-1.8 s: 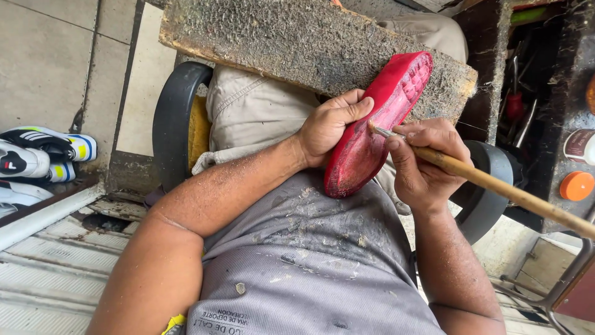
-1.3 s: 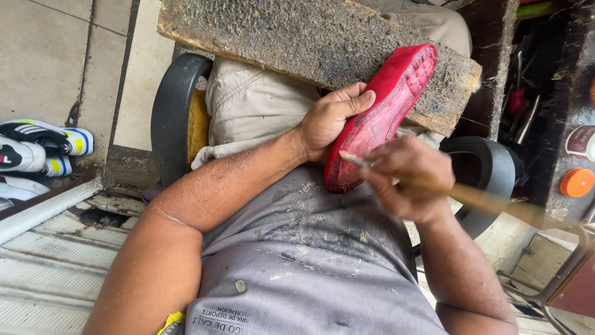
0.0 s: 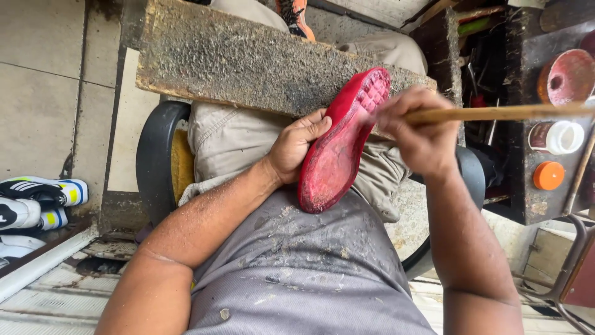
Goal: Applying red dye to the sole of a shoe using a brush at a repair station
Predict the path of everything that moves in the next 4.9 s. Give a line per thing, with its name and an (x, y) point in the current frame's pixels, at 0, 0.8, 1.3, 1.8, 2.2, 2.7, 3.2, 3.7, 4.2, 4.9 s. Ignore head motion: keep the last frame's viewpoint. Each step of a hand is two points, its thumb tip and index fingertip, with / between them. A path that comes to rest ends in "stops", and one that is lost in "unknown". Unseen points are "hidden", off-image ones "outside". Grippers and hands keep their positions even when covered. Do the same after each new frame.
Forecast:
long wooden-handled brush: (483, 114) (507, 99) (513, 82) (493, 79) (443, 166) (446, 144) (464, 118) (499, 93) (513, 72) (467, 196)
right hand: (377, 117)/(391, 118) (409, 90)/(424, 91) (411, 75)/(430, 71) (394, 85)/(414, 78) (352, 145)/(374, 148) (361, 130)/(384, 137) (376, 122)/(397, 121) (410, 85)/(427, 85) (418, 69)/(436, 70) (365, 193)/(376, 192)

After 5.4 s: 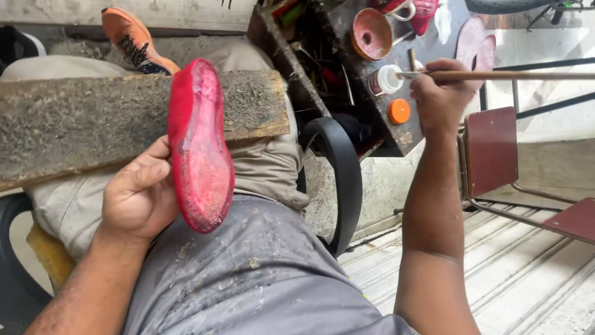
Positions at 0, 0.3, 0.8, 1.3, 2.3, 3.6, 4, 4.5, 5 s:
red shoe: (199, 146) (211, 155) (209, 169) (203, 166) (201, 166) (206, 170) (206, 167) (198, 171) (197, 173)
long wooden-handled brush: (497, 75) (498, 65) (474, 92) (293, 173) (270, 201) (285, 113) (269, 175) (253, 215) (260, 222)
left hand: (165, 171)/(188, 138) (181, 179)/(198, 143) (175, 193)/(197, 159) (179, 187)/(194, 164) (180, 188)/(193, 164) (184, 189)/(198, 162) (184, 189)/(198, 161) (180, 193)/(193, 167) (179, 193)/(193, 167)
right hand: (419, 79)/(424, 70) (402, 72)/(408, 67) (427, 71)/(433, 81) (236, 198)/(250, 180) (201, 232)/(216, 214) (216, 135)/(233, 126) (199, 208)/(214, 198) (207, 239)/(203, 240) (205, 232)/(201, 241)

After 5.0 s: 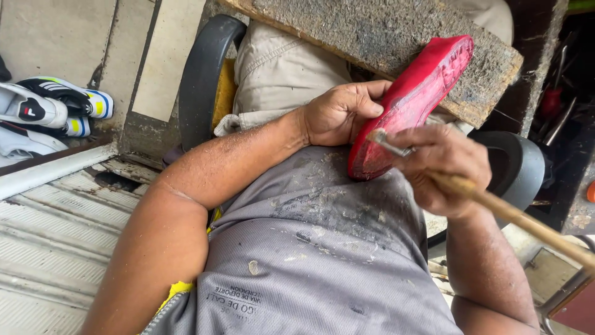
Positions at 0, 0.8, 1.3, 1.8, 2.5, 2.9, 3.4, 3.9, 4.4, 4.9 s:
red shoe: (407, 106) (410, 106) (411, 108) (411, 106) (420, 113) (418, 104) (446, 88) (467, 99) (451, 102) (458, 104)
long wooden-handled brush: (483, 198) (494, 146) (539, 151) (561, 122) outside outside outside outside outside (590, 157)
left hand: (378, 113)/(405, 98) (381, 110)/(408, 95) (379, 111)/(407, 94) (377, 110)/(410, 91) (379, 128)/(408, 109) (399, 65)/(418, 80) (431, 36)/(458, 65) (451, 61)/(457, 83) (441, 74)/(456, 83) (449, 71)/(444, 90)
right hand: (408, 166)/(396, 170) (410, 137)/(439, 131) (443, 111)/(470, 120) (450, 109)/(470, 117) outside outside outside (580, 171)/outside (499, 114)/(525, 119) (501, 122)/(536, 127)

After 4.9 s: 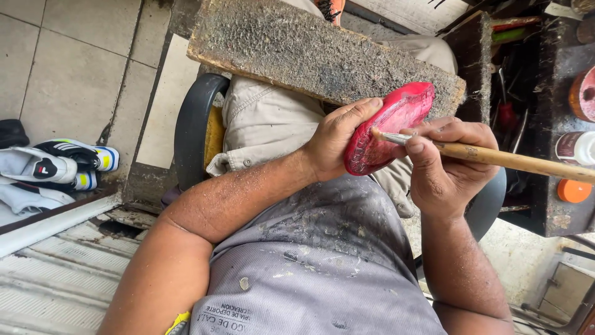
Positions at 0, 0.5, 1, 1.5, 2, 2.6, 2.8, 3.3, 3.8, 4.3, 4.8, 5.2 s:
long wooden-handled brush: (485, 155) (465, 177) (462, 223) (488, 165) (530, 143) (521, 166) (500, 171) (459, 202) (489, 154) (472, 176) (460, 216) (449, 245)
left hand: (377, 102)/(375, 117) (378, 97)/(377, 110) (381, 96)/(381, 112) (377, 110)/(399, 105) (372, 122)/(395, 111) (371, 123)/(392, 112) (374, 122)/(392, 116) (375, 118)/(397, 114) (377, 106)/(396, 102) (376, 97)/(388, 99) (377, 96)/(376, 109) (377, 93)/(373, 107)
right hand: (416, 136)/(444, 138) (389, 165)/(419, 159) (378, 185)/(398, 183) (411, 146)/(448, 143) (451, 111)/(473, 122) (441, 127)/(466, 135) (427, 141)/(452, 146) (377, 176)/(394, 179) (426, 128)/(444, 134) (395, 150)/(427, 153) (370, 176)/(398, 175) (375, 187)/(375, 189)

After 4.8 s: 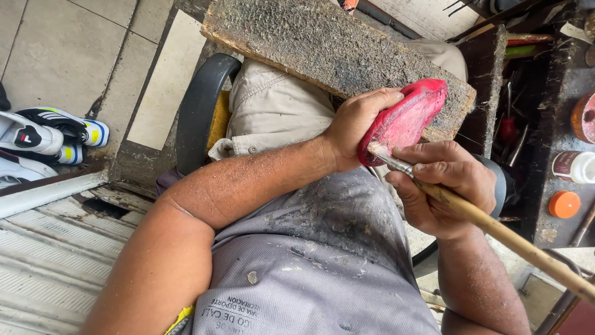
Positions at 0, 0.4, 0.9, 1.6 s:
long wooden-handled brush: (483, 220) (472, 247) (486, 171) (487, 189)
left hand: (400, 94)/(398, 107) (401, 91)/(395, 104) (401, 92)/(408, 98) (399, 92)/(397, 103)
right hand: (392, 174)/(422, 174) (398, 185)/(398, 187) (403, 166)/(439, 157) (407, 163)/(436, 164)

